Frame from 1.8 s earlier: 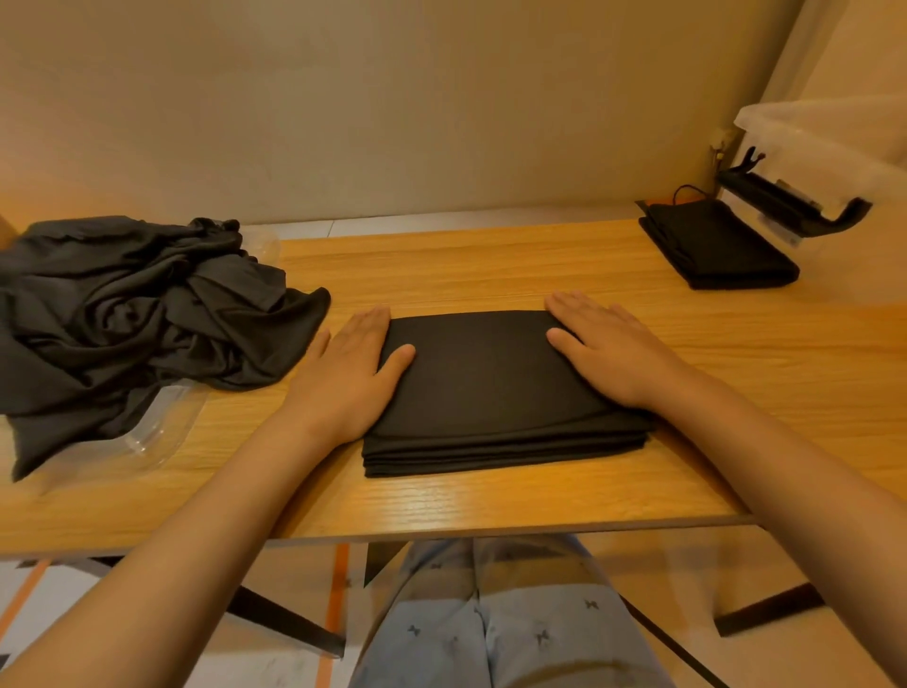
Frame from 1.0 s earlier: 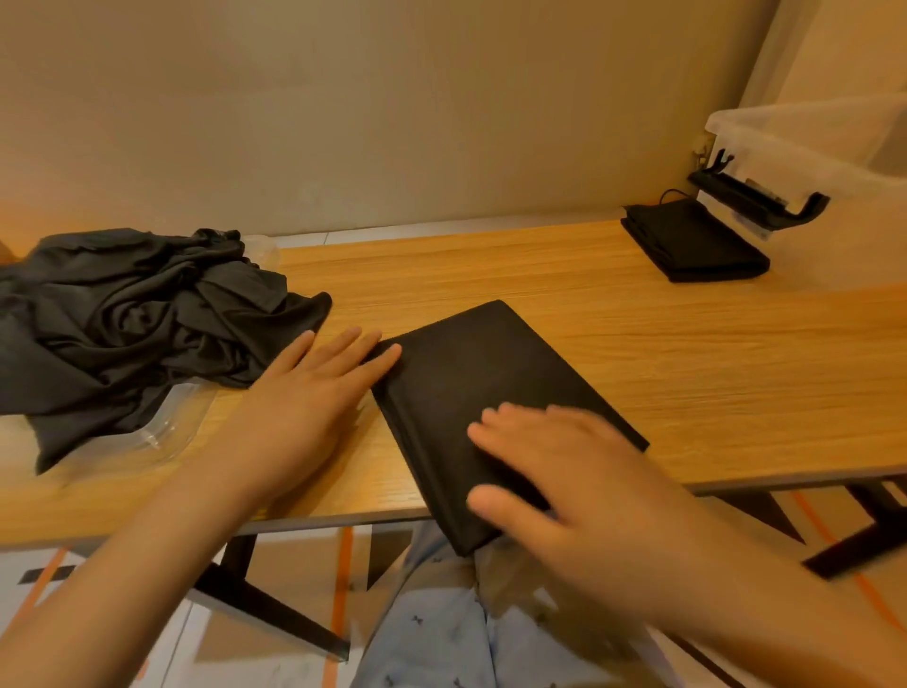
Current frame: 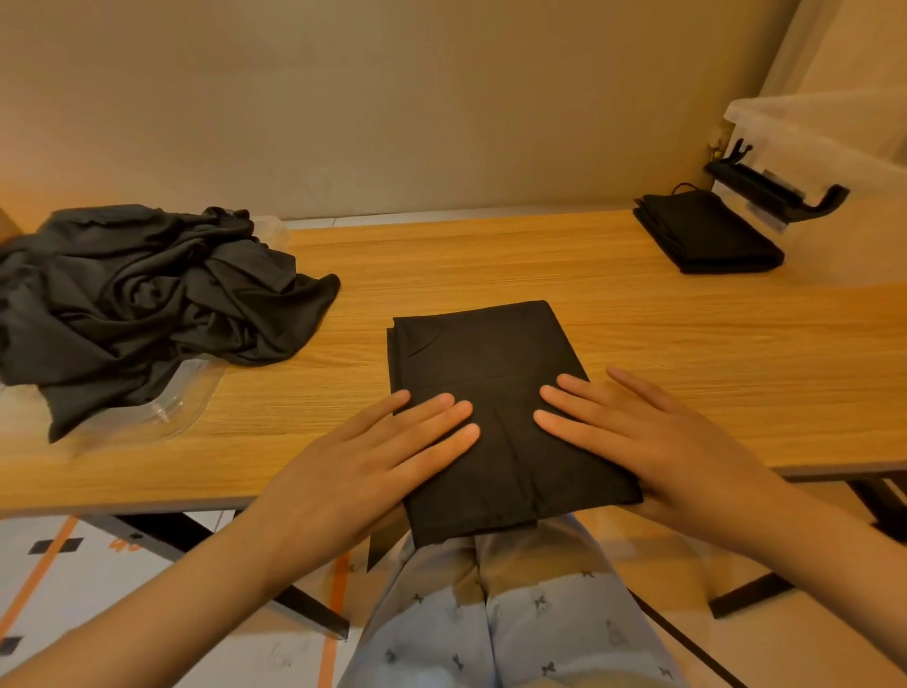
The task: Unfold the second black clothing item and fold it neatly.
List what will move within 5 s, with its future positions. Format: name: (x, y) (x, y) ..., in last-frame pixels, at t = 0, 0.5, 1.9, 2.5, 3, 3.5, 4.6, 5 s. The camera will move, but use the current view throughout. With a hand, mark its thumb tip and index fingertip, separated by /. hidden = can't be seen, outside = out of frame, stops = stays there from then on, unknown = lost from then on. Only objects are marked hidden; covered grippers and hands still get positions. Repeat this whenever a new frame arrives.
black garment: (499, 418) (507, 403) (477, 321) (490, 370) (494, 370) (497, 376) (492, 387) (491, 389)
left hand: (406, 496)/(468, 417) (405, 483)/(461, 465) (401, 267)/(413, 249) (408, 412)/(433, 399) (411, 404)/(429, 399) (397, 406)/(419, 401) (479, 361)/(456, 302) (439, 383)/(433, 332)
right hand: (588, 501)/(533, 408) (594, 431)/(551, 397) (528, 252)/(512, 243) (584, 385)/(558, 378) (596, 370)/(565, 353) (606, 380)/(569, 364) (489, 342)/(481, 304) (530, 355)/(525, 307)

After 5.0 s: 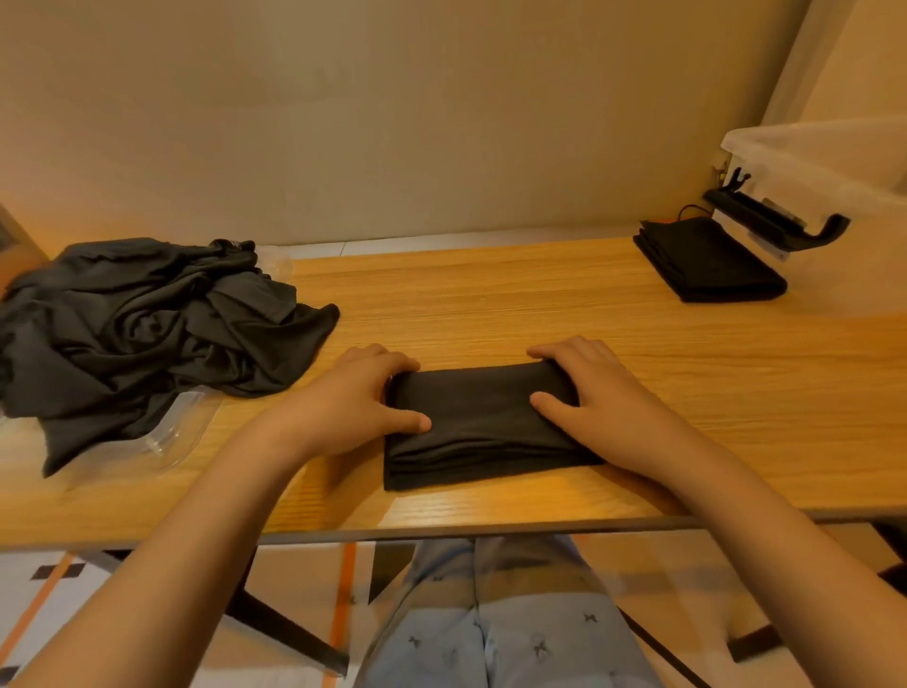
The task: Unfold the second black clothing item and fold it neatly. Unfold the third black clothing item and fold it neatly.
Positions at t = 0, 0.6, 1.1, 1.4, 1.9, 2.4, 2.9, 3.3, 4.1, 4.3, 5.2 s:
black garment: (485, 424) (540, 418) (706, 220) (727, 207) (716, 229) (706, 227) (700, 235) (725, 226) stops
left hand: (433, 417)/(428, 364) (472, 405)/(468, 375) (644, 197)/(649, 203) (688, 182)/(685, 191) (680, 209)/(674, 220) (667, 205)/(662, 211) (663, 215)/(656, 218) (669, 176)/(671, 171) (667, 237)/(680, 218) (653, 237)/(657, 215) (643, 243)/(635, 211)
right hand: (525, 389)/(521, 339) (591, 394)/(608, 384) (755, 248)/(752, 240) (746, 237)/(752, 230) (728, 259)/(743, 244) (732, 251)/(742, 253) (723, 267)/(757, 263) (776, 231)/(790, 250) (664, 256)/(676, 236) (672, 256)/(671, 248) (646, 265)/(664, 231)

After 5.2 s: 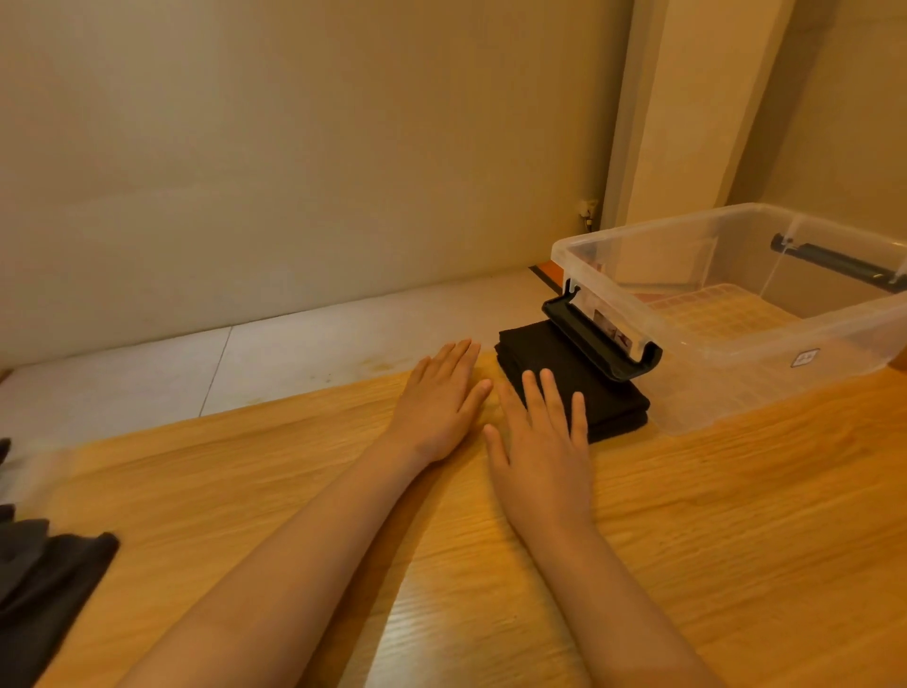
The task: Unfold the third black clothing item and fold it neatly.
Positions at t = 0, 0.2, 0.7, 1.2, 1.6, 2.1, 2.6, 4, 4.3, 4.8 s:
black sleeveless shirt: (43, 589) (43, 589) (43, 589) (43, 589) outside outside (5, 499) outside (214, 496) (200, 595)
left hand: (487, 379)/(477, 337) (425, 421)/(411, 370) (63, 661)/(98, 515) outside outside outside unknown
right hand: (489, 415)/(503, 369) (443, 447)/(452, 415) (151, 657)/(173, 572) outside outside outside unknown

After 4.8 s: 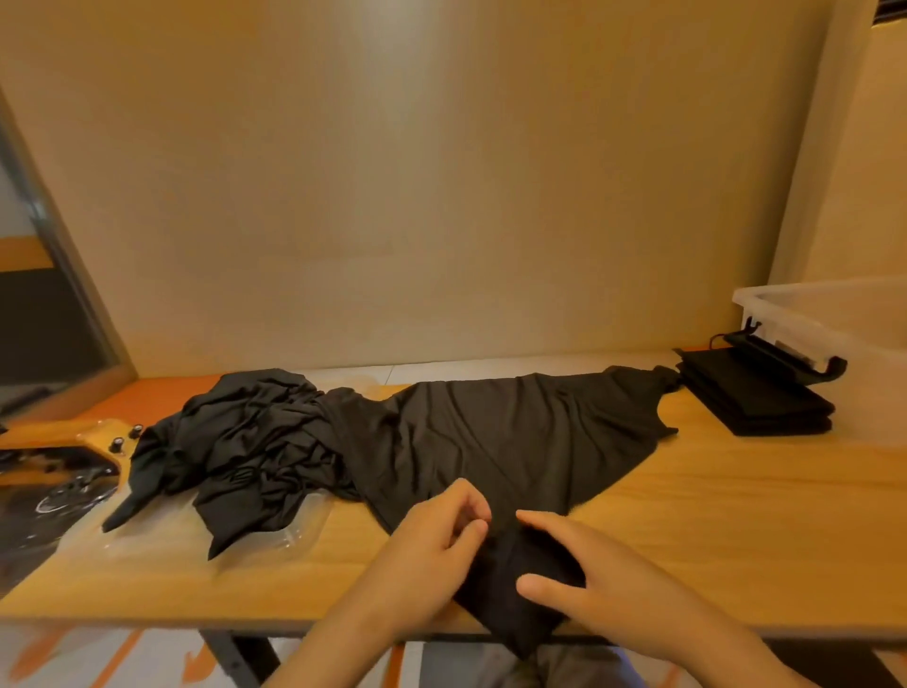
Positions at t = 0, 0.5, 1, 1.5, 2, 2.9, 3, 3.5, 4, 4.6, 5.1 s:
black sleeveless shirt: (503, 447) (523, 474) (560, 491) (574, 505) (568, 471) (520, 154) (519, 165) (537, 220) (518, 288) (497, 193) (522, 297)
left hand: (484, 518)/(491, 516) (533, 612)/(523, 510) (454, 631)/(431, 528) (386, 642)/(402, 594) (361, 514)/(384, 495) (320, 4)/outside (313, 16)/(315, 9) (300, 51)/(307, 48) (359, 197)/(363, 199) (305, 73)/(311, 73) (302, 244)/(315, 245)
right hand: (501, 578)/(499, 503) (631, 568)/(599, 483) (658, 642)/(656, 567) (782, 641)/(725, 566) (752, 471)/(747, 464) outside outside outside (639, 165)/(649, 171) (682, 23)/(676, 36) (774, 148)/(759, 163)

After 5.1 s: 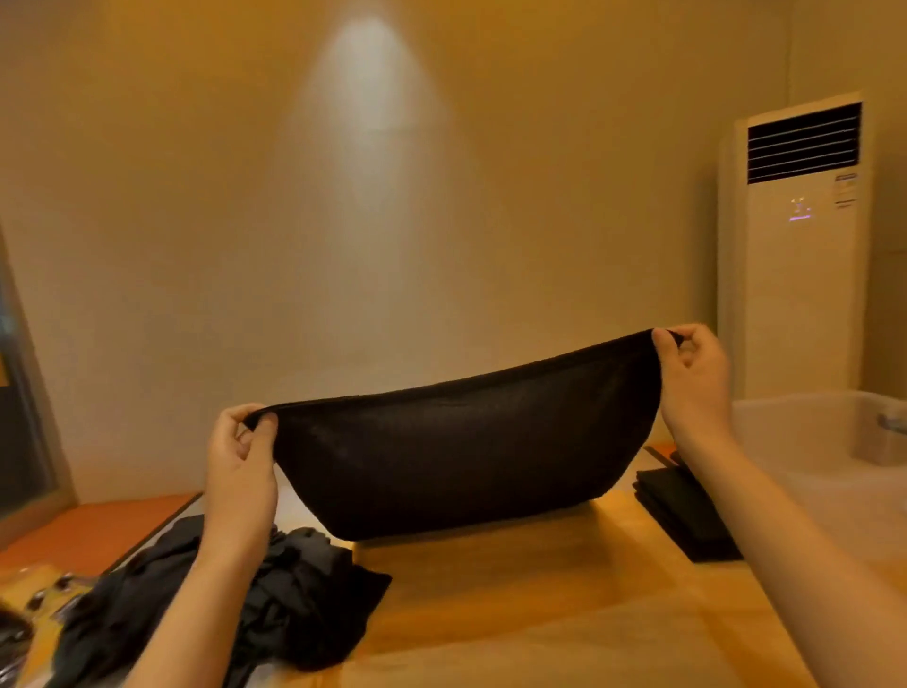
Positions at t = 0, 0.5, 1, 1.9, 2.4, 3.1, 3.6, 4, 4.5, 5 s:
black sleeveless shirt: (468, 454) (502, 651) outside (518, 594) (501, 604) (524, 620) (526, 684) (524, 573) (526, 589) (536, 627)
left hand: (270, 410)/(281, 411) (200, 642)/(205, 628) outside (365, 461)/(358, 460) (388, 506)/(379, 491) outside outside (279, 457)/(304, 453) (409, 460)/(398, 436) (485, 586)/(447, 545)
right hand: (658, 325)/(651, 333) (819, 537)/(806, 531) outside (617, 429)/(621, 438) (584, 479)/(591, 468) outside/(628, 659) outside (690, 446)/(669, 461) (636, 465)/(626, 453) (584, 576)/(565, 546)

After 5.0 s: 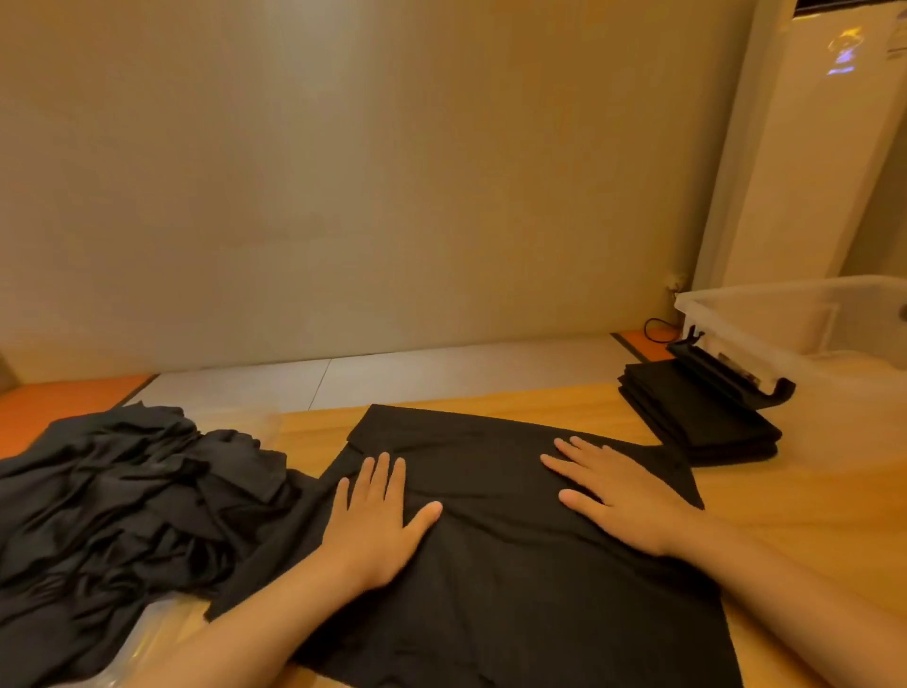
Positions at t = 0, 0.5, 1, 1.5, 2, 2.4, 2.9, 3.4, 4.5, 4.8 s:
black sleeveless shirt: (503, 546) (487, 559) (505, 539) (479, 537) stops
left hand: (445, 498)/(403, 447) (464, 512)/(418, 463) (482, 492)/(477, 440) (454, 503)/(446, 454) (477, 586)/(464, 516) (384, 593)/(371, 522) (370, 615)/(357, 532) outside/(414, 634) (418, 446)/(411, 414) (404, 443)/(385, 412)
right hand: (565, 489)/(540, 448) (521, 526)/(498, 473) (542, 515)/(552, 465) (525, 512)/(532, 465) (479, 562)/(474, 505) (588, 551)/(579, 497) (611, 563)/(600, 501) outside/(505, 612) (477, 445)/(475, 413) (531, 424)/(537, 398)

